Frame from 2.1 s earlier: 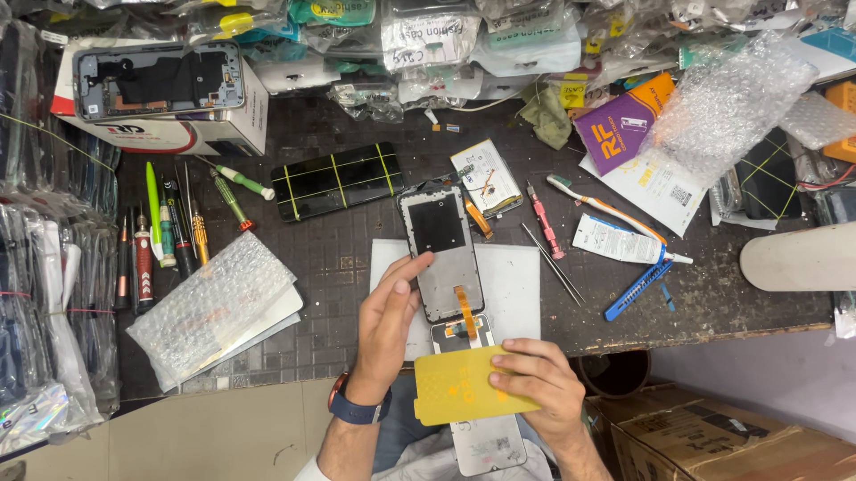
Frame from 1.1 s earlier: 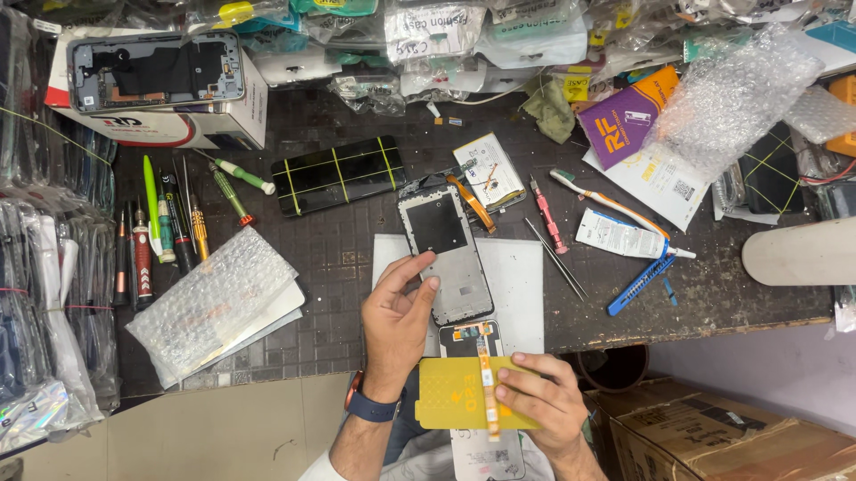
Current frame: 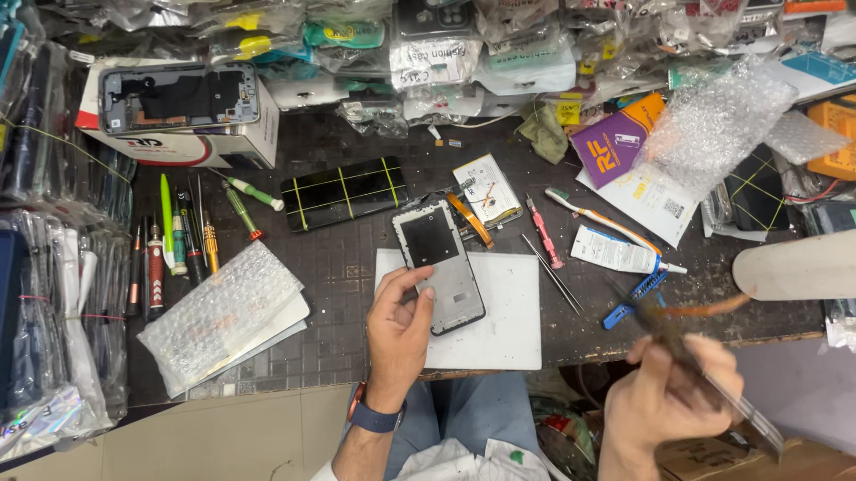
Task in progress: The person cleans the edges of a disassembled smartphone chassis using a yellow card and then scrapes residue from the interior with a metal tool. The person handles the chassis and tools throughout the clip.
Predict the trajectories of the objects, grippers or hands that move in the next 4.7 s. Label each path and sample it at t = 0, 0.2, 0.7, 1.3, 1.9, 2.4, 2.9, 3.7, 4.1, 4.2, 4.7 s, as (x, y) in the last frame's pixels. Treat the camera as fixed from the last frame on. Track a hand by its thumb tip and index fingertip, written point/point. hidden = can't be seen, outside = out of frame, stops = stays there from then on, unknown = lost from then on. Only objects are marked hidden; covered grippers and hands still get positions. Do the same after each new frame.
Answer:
grey and black smartphone chassis: (439, 266) (441, 269) (448, 274) (451, 278) (445, 274) (440, 279) (439, 275) (399, 329) (401, 326) (396, 328) (389, 328)
yellow and black card: (685, 374) (658, 272) (522, 168) (544, 159) (525, 150) stops
phone display panel with flex cable: (695, 371) (669, 280) (505, 171) (510, 172) stops
metal tweezers: (551, 274) (551, 274) (551, 274) (551, 274) (551, 274) (565, 270) (596, 286) (577, 342) (568, 346) stops
left hand: (429, 291)/(430, 270) (429, 292)/(433, 275) (435, 298)/(443, 284) (439, 299)/(444, 287) (434, 297)/(438, 284) (436, 305)/(434, 287) (431, 299)/(429, 279) (390, 297)/(453, 284) (367, 295)/(451, 276) (361, 295)/(446, 273) (347, 302)/(435, 273)
right hand: (653, 339)/(676, 349) (643, 271)/(651, 273) (532, 197)/(532, 179) (563, 168)/(565, 167) (586, 258)/(592, 244) (562, 304)/(569, 288) (586, 317)/(585, 304) (534, 330)/(535, 328) stops

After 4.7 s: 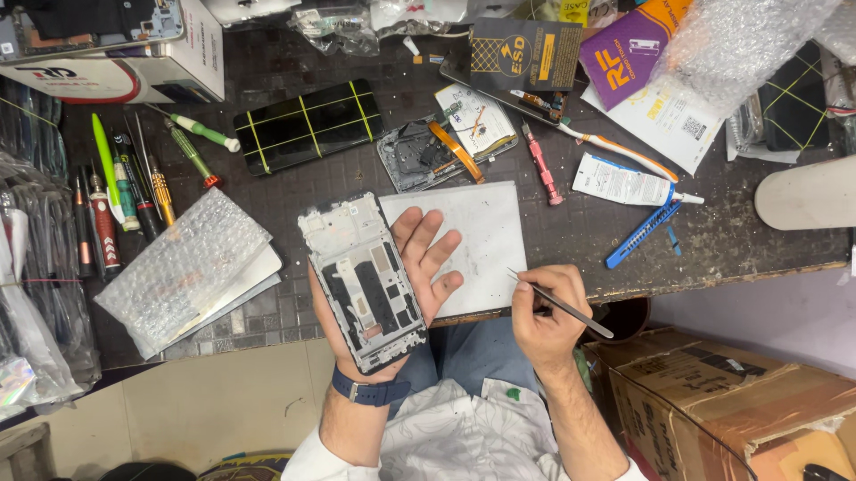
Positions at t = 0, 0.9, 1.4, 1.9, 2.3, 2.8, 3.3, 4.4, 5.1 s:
grey and black smartphone chassis: (362, 282) (426, 260) (424, 259) (422, 257) (421, 256) (421, 254) (421, 251) (419, 257) (345, 276)
metal tweezers: (562, 305) (548, 322) (510, 333) (481, 375) (481, 370) (480, 380) (487, 346) (494, 266) (614, 209)
white foam pad: (441, 253) (441, 253) (441, 253) (441, 253) (441, 253) (441, 253) (441, 253) (441, 253) (527, 207)
left hand: (311, 255)/(414, 217) (425, 236)/(401, 241) (425, 235)/(400, 240) (423, 236)/(398, 240) (423, 235)/(400, 237) (423, 231)/(399, 233) (423, 232)/(400, 234) (421, 232)/(402, 239) (339, 270)/(316, 228)
right hand: (525, 280)/(525, 277) (510, 304)/(517, 294) (484, 321)/(485, 313) (470, 333)/(468, 329) (475, 326)/(469, 326) (474, 331)/(467, 330) (479, 324)/(478, 323) (504, 295)/(514, 292) (588, 286)/(588, 278)

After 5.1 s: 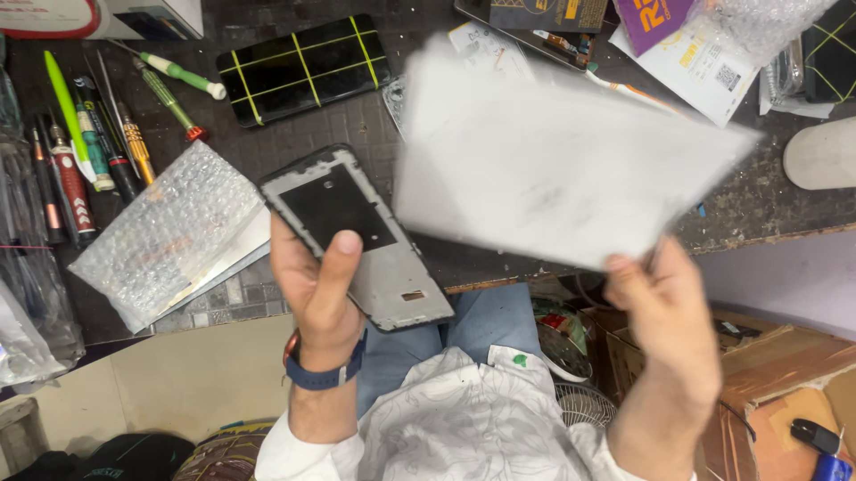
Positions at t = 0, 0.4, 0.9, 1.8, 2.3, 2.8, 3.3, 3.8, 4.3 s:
grey and black smartphone chassis: (357, 238) (416, 215) (433, 213) (433, 213) (433, 212) (432, 212) (432, 218) (433, 231) (430, 231)
metal tweezers: (663, 165) (765, 120) (596, 223) (547, 294) (543, 296) (526, 304) (525, 312) (514, 296) (519, 294)
white foam pad: (555, 160) (726, 36) (713, 60) stops
left hand: (351, 232)/(321, 182) (418, 195)/(405, 175) (431, 187)/(416, 180) (433, 188)/(415, 182) (433, 188)/(416, 179) (432, 188)/(417, 179) (434, 188)/(421, 174) (435, 204)/(426, 184) (433, 203)/(423, 185)
right hand: (615, 248)/(613, 240) (741, 124)/(728, 140) (574, 227)/(560, 217) (512, 282)/(526, 275) (507, 284)/(521, 278) (492, 272)/(502, 273) (494, 281)/(501, 281) (485, 267)/(489, 268) (491, 272)/(496, 271)

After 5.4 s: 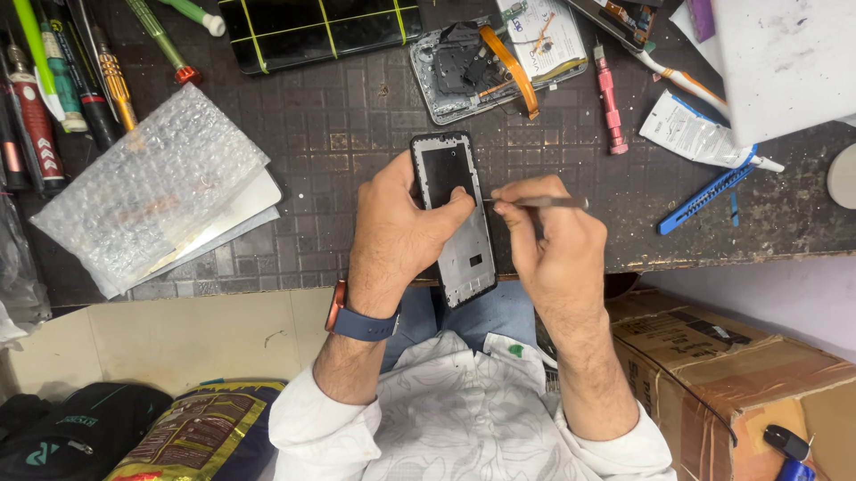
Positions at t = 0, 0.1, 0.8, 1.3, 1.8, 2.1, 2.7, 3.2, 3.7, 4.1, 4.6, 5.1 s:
metal tweezers: (538, 202) (544, 214) (548, 225) (549, 211) (553, 224) (559, 243) (562, 232) (561, 238) (556, 211) (552, 211) (558, 215) (558, 235)
right hand: (505, 203)/(509, 195) (509, 217)/(514, 209) (508, 217)/(517, 210) (509, 215)/(522, 206) (510, 228)/(524, 224) (512, 239)/(526, 224) (514, 231)/(520, 225) (513, 235)/(521, 226) (510, 219)/(516, 215) (507, 216)/(511, 213) (509, 223)/(513, 217) (512, 235)/(515, 226)

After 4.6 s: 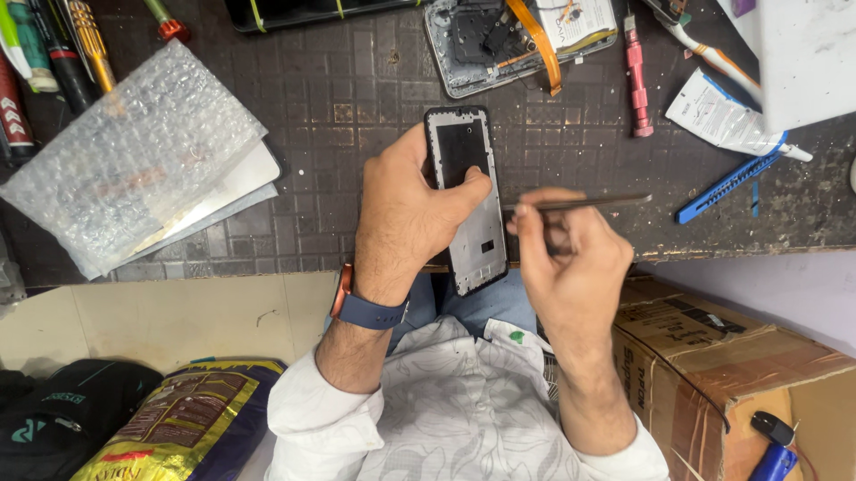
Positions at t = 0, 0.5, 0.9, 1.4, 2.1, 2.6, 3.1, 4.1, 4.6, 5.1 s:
grey and black smartphone chassis: (467, 200) (465, 203) (465, 201) (464, 201) (465, 203) (465, 202) (466, 200) (439, 183) (441, 179) (440, 175)
metal tweezers: (578, 203) (577, 224) (577, 221) (573, 234) (576, 234) (574, 235) (579, 262) (591, 219) (622, 207) (502, 275)
left hand: (478, 170)/(466, 143) (476, 171)/(467, 144) (476, 172)/(467, 146) (475, 168)/(466, 141) (477, 172)/(467, 145) (477, 171)/(466, 143) (479, 169)/(467, 142) (446, 178)/(425, 152) (447, 167)/(424, 143) (447, 160)/(423, 134)
right hand: (525, 209)/(529, 203) (527, 222)/(530, 213) (525, 224)/(530, 212) (523, 232)/(526, 221) (524, 234)/(527, 222) (525, 240)/(527, 225) (527, 265)/(530, 251) (530, 232)/(529, 221) (567, 248)/(558, 251) (520, 252)/(518, 230)

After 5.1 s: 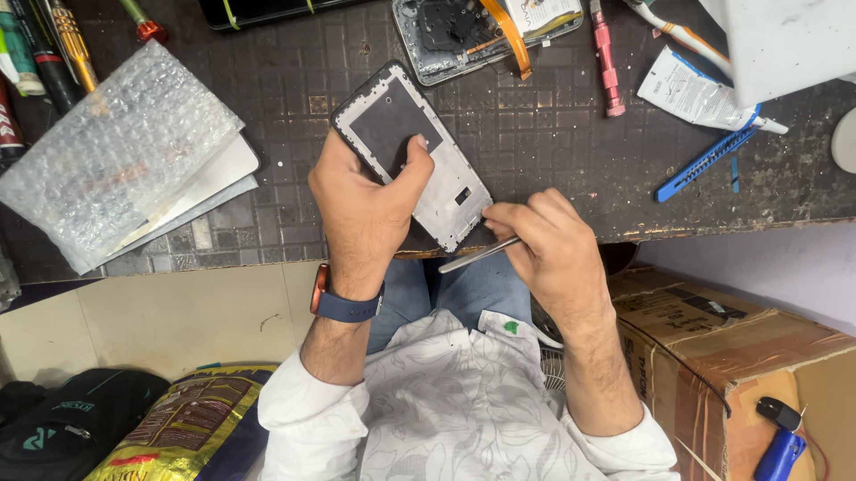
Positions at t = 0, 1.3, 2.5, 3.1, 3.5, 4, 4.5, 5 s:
grey and black smartphone chassis: (412, 158) (448, 217) (440, 204) stops
metal tweezers: (481, 254) (581, 177) (600, 217) (589, 206) (586, 216) (591, 220) (585, 207) (592, 193)
left hand: (417, 141)/(393, 118) (463, 220)/(402, 176) (477, 225)/(400, 160) (472, 222)/(399, 159) stops
right hand: (498, 231)/(493, 208) (579, 183)/(567, 170) (549, 207)/(556, 196) (541, 196)/(543, 187) (546, 198)/(544, 188) (547, 209)/(544, 198) (544, 200)/(542, 191) (546, 195)/(545, 188)

